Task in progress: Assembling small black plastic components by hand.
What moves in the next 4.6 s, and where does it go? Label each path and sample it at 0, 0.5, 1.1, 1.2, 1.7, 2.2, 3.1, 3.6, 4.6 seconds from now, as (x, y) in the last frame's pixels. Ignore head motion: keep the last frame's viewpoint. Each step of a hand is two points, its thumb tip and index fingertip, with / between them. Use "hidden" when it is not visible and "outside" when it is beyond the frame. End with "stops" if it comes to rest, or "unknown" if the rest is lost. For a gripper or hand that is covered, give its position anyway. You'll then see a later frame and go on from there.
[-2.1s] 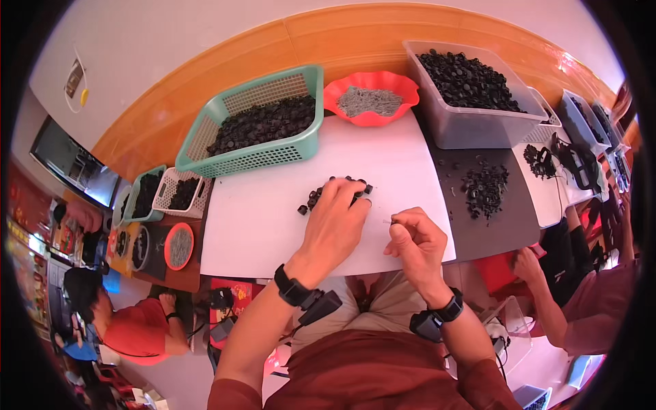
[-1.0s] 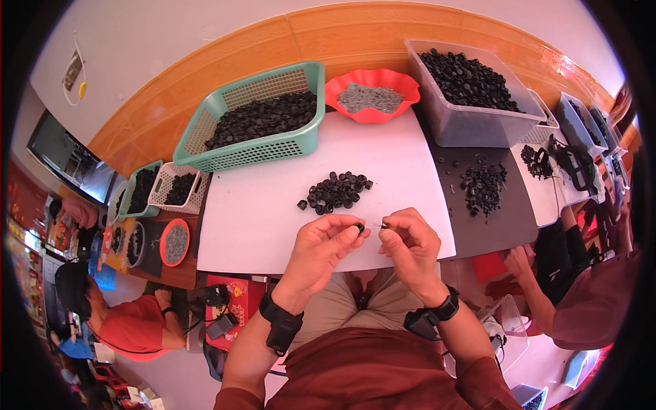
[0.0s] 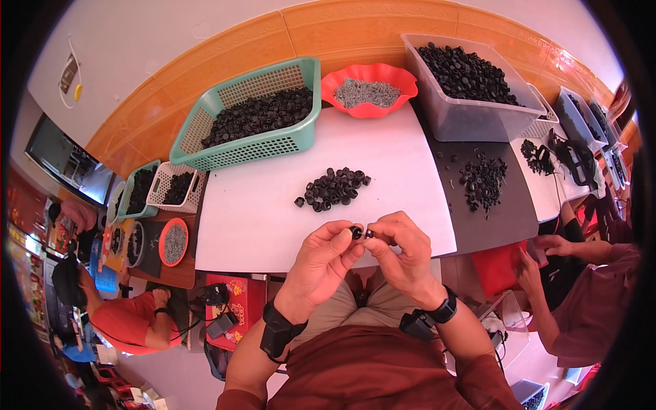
small black plastic cap: (356, 233) (357, 234) (360, 236) (361, 237) (360, 239) (361, 241) (366, 255) (364, 266) (330, 234)
black plastic cap with metal pin: (369, 234) (366, 235) (367, 238) (366, 239) (365, 242) (364, 244) (368, 256) (365, 266) (333, 232)
left hand: (342, 232)/(348, 223) (342, 234)/(349, 225) (349, 237)/(356, 230) (349, 238)/(356, 231) (348, 240)/(357, 233) (350, 242)/(359, 235) (358, 258)/(365, 252) (355, 264)/(350, 254) (334, 239)/(329, 232)
right hand: (363, 242)/(370, 228) (360, 243)/(363, 228) (362, 245)/(365, 230) (361, 246)/(367, 230) (360, 251)/(367, 235) (366, 251)/(367, 235) (366, 265)/(368, 252) (360, 276)/(356, 262) (365, 246)/(366, 227)

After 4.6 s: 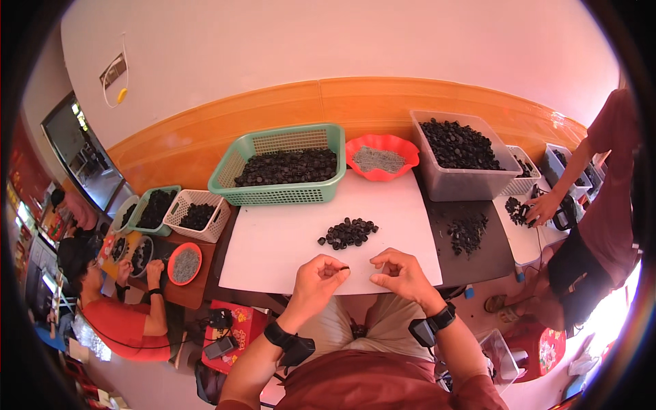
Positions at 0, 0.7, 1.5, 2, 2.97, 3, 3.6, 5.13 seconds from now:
left hand: (346, 272)/(342, 268) (303, 211)/(300, 200) (328, 254)/(321, 239) (329, 257)/(324, 242) (328, 259)/(324, 245) stops
right hand: (370, 280)/(372, 266) (373, 273)/(373, 267) (372, 272)/(373, 267) (375, 258)/(377, 251) (390, 185)/(394, 180) (390, 176)/(394, 173) (373, 181)/(363, 166) (378, 178)/(373, 170)

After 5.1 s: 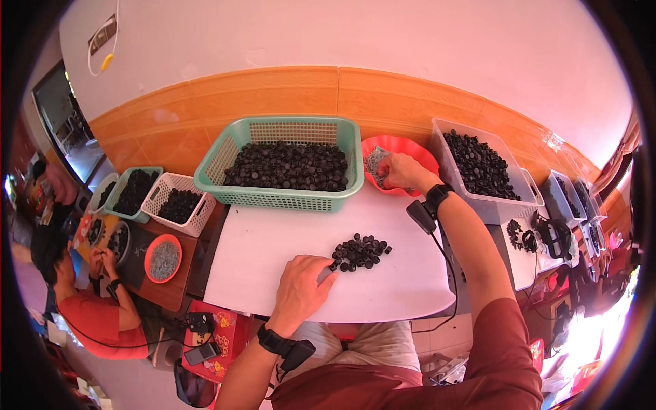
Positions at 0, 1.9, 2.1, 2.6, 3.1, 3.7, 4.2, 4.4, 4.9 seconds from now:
pinch of small metal pins: hidden (417, 170) (419, 188) (422, 251) stops
right hand: (388, 185)/(382, 175) (410, 161)/(411, 161) (419, 182)/(419, 182) (420, 245)/(420, 243) (419, 242)/(419, 238) (424, 237)/(417, 233) (419, 232)/(415, 227) (412, 234)/(406, 227) (397, 246)/(392, 239)

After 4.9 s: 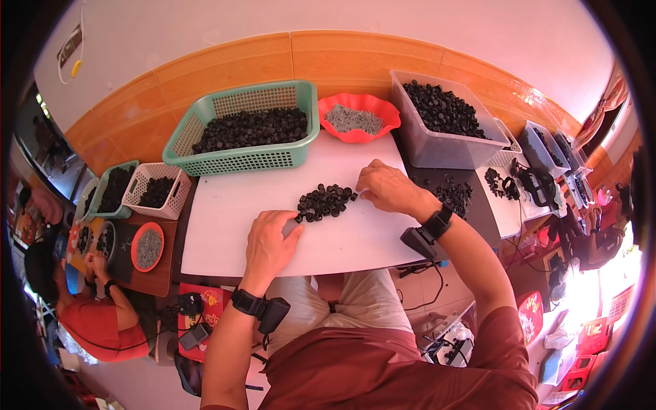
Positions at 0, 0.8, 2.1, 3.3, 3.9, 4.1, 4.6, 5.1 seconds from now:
left hand: (298, 228)/(294, 216) (294, 229)/(289, 216) (273, 228)/(270, 215) (301, 227)/(299, 217) (297, 228)/(296, 216) (296, 226)/(296, 215) (306, 224)/(300, 220) (302, 222)/(306, 215)
right hand: (368, 197)/(361, 191) (375, 203)/(372, 199) (376, 232)/(373, 224) (397, 227)/(395, 223) (398, 226)/(396, 221) (398, 226)/(396, 221) (399, 227)/(396, 222) (398, 216)/(397, 210)

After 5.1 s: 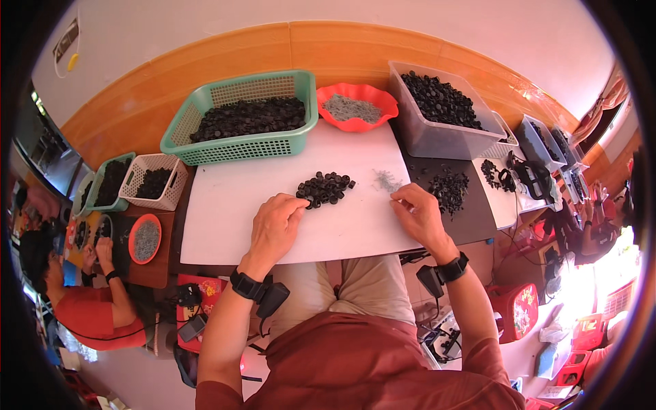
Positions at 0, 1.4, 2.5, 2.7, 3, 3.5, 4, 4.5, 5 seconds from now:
small black plastic cap: hidden hidden (316, 221) (324, 229) (328, 231) (339, 238) (345, 242) (341, 238) (340, 238)
thin metal pin: hidden hidden (335, 224) (334, 227) (336, 231) (341, 235) (345, 239) (340, 232) (342, 229)
left hand: (300, 210)/(304, 203) (300, 214)/(304, 205) (312, 226)/(314, 215) (318, 233)/(322, 220) (323, 236)/(326, 224) (332, 242)/(335, 235) (335, 242)/(336, 233) (330, 236)/(335, 227) (329, 236)/(330, 230)
right hand: (395, 205)/(394, 198) (381, 203)/(375, 196) (342, 227)/(338, 219) (339, 232)/(334, 223) (343, 237)/(339, 227) (348, 243)/(343, 230) (345, 252)/(339, 228) (341, 249)/(342, 228) (342, 244)/(343, 229)

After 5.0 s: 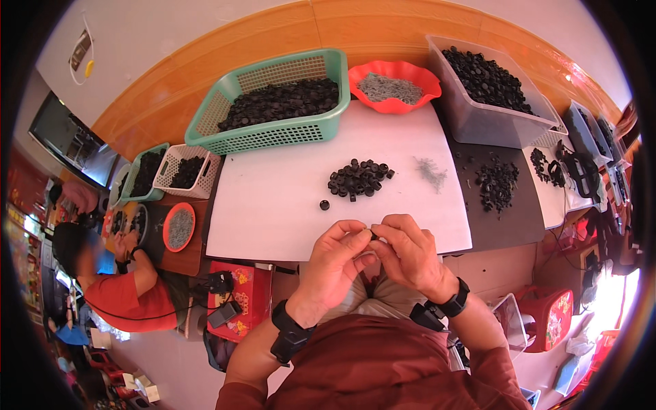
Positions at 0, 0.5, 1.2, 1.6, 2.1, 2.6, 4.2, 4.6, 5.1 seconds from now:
small black plastic cap: (373, 236) (384, 226) (387, 226) (383, 227) (368, 225) (360, 225) (361, 233) (362, 237) (365, 246)
thin metal pin: (375, 226) (377, 224) (380, 223) (376, 225) (362, 224) hidden hidden hidden hidden
small black plastic cap: (325, 205) (325, 205) (335, 210) (340, 213) (346, 219) (351, 223) (357, 230) (359, 235) (362, 244)
left hand: (360, 233)/(363, 226) (321, 207)/(313, 194) (335, 217)/(336, 209) (334, 217)/(339, 207) (332, 219)/(341, 208) (338, 225)/(347, 213) (347, 232)/(355, 224) (351, 239)/(359, 231) (354, 245)/(355, 238)
right hand: (375, 243)/(376, 227) (384, 233)/(389, 219) (387, 233)/(392, 219) (383, 235)/(388, 220) (369, 235)/(373, 217) (363, 235)/(363, 219) (372, 242)/(366, 224) (372, 243)/(366, 231) (361, 254)/(357, 235)

